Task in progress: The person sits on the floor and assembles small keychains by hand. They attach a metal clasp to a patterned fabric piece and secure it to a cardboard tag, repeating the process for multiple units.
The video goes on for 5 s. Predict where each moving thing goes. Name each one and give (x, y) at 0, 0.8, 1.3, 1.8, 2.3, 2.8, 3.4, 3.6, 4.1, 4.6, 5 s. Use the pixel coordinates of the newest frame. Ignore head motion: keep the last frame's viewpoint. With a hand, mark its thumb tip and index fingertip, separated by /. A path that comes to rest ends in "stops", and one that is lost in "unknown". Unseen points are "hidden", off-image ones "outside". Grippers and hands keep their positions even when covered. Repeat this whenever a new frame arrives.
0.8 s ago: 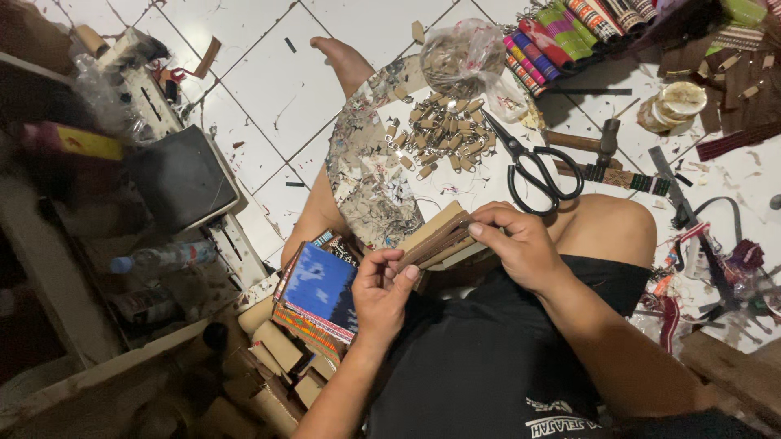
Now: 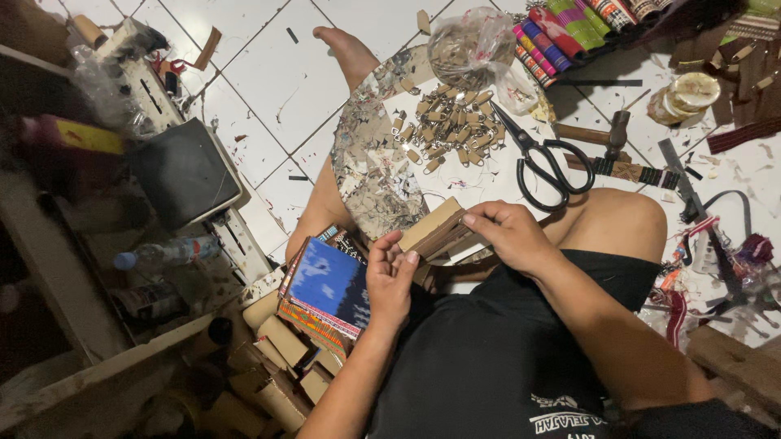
tan fabric-lined zipper pouch: (434, 230) (437, 252) (433, 255) (423, 266) (418, 272) (419, 270) (417, 249) (419, 245) (419, 241) (427, 243) (427, 243)
left hand: (413, 256)/(395, 234) (442, 291)/(422, 242) (419, 278)/(427, 274) (426, 301)/(423, 269) (419, 302)/(426, 270) (422, 289)/(430, 261) (431, 259)/(428, 254) (435, 254)/(429, 252) (434, 250)/(421, 250) (438, 250)/(431, 249) (441, 250)/(428, 248)
right hand: (465, 221)/(461, 220) (464, 240)/(462, 233) (460, 234)/(455, 234) (454, 252)/(452, 252) (446, 254)/(445, 257) (447, 255)/(449, 261) (446, 225)/(447, 228) (449, 219)/(447, 221) (452, 221)/(449, 223) (451, 229)/(448, 235) (458, 229)/(456, 236)

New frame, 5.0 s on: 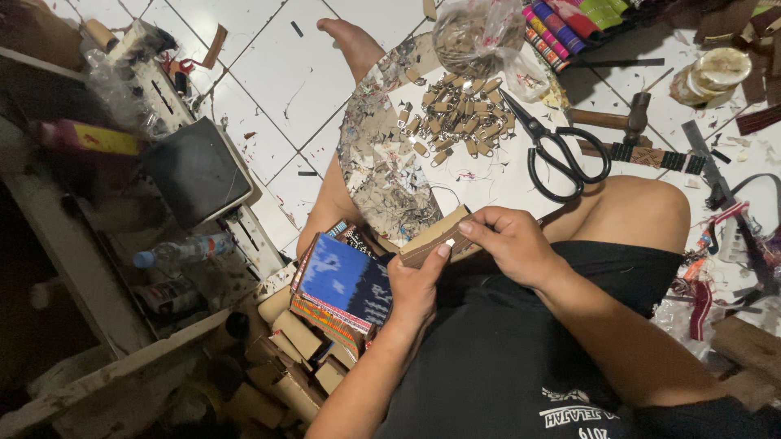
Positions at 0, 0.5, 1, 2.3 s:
tan fabric-lined zipper pouch: (437, 238) (461, 254) (471, 241) (453, 266)
left hand: (451, 244)/(438, 242) (423, 244)/(460, 242) (439, 260)/(435, 249) (458, 269)/(448, 263)
right hand: (468, 223)/(466, 230) (466, 291)/(448, 218) (479, 246)/(480, 215) (471, 264)/(468, 253)

